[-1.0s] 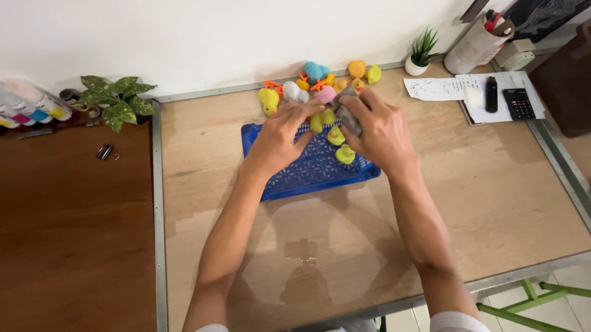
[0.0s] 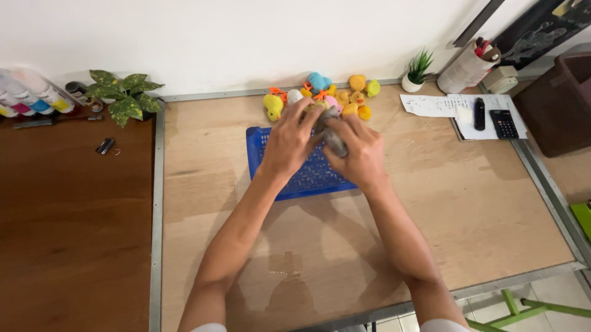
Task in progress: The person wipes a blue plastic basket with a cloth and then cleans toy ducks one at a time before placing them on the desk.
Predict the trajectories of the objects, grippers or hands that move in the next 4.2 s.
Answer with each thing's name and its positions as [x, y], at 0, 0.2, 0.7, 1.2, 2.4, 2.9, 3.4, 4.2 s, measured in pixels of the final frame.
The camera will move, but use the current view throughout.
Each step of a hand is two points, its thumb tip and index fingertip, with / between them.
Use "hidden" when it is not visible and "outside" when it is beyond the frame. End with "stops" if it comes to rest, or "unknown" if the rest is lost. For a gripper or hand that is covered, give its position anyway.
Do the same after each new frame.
grey cloth: [331, 135] [327, 147] [325, 149] [341, 135] [441, 109] [498, 101] [500, 100] [512, 98]
yellow-green rubber duck: [319, 107] [323, 114] [324, 118] [321, 111] [328, 140] [319, 150] [323, 155] hidden
left hand: [317, 137]/[322, 105] [313, 132]/[322, 99] [309, 130]/[323, 103] [324, 124]/[320, 102] [325, 146]/[329, 130] [324, 154]/[319, 145] [336, 146]/[332, 134] [380, 84]/[380, 80]
right hand: [328, 145]/[329, 122] [323, 155]/[319, 133] [320, 159]/[318, 137] [336, 138]/[338, 119] [450, 97]/[459, 80] [528, 81]/[547, 66] [530, 82]/[546, 69] [551, 83]/[563, 72]

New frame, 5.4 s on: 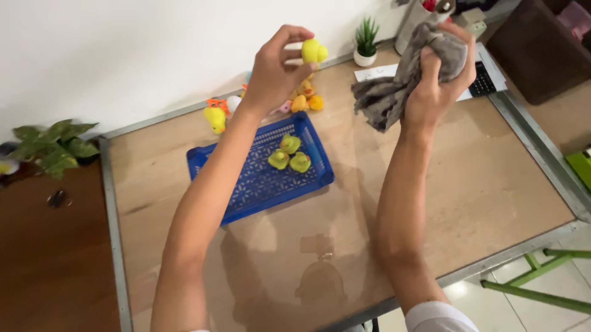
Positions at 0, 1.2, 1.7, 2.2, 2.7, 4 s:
grey cloth: [411, 76] [273, 151] [259, 150] [260, 144] [272, 147] [272, 150]
yellow-green rubber duck: [314, 52] [219, 128] [212, 118] [212, 123] [223, 128] [227, 133]
left hand: [316, 66]/[311, 39] [226, 140]/[215, 115] [234, 129]/[208, 90] [238, 135]/[213, 98] [244, 142]/[227, 110] [238, 142]/[222, 116]
right hand: [428, 50]/[436, 29] [266, 140]/[259, 122] [252, 148]/[240, 129] [254, 143]/[246, 123] [266, 138]/[255, 123] [267, 148]/[257, 131]

